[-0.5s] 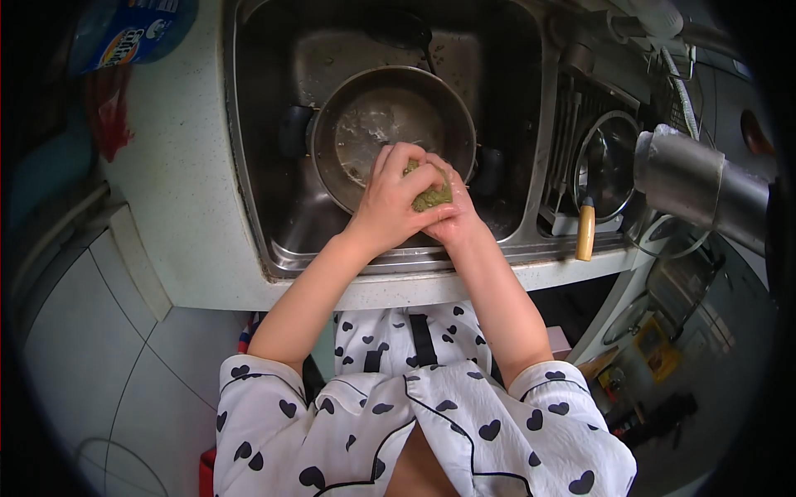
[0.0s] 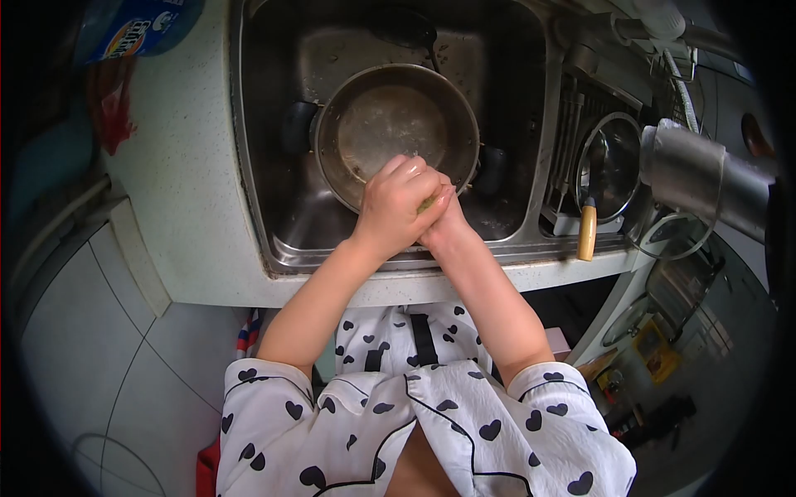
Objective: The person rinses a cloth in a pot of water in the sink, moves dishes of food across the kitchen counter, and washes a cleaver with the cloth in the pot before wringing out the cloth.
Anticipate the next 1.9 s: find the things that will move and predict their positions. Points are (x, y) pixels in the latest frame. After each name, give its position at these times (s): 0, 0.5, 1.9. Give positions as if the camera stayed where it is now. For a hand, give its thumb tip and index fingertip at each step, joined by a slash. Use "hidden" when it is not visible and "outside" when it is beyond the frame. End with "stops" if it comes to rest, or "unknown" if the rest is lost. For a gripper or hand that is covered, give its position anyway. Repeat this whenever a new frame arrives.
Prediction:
green cloth: (425, 200) (418, 191) (563, 299)
left hand: (446, 196)/(436, 193) (438, 211)/(401, 151) (560, 306)/(568, 273)
right hand: (413, 162)/(398, 166) (457, 167)/(431, 144) (589, 305)/(593, 289)

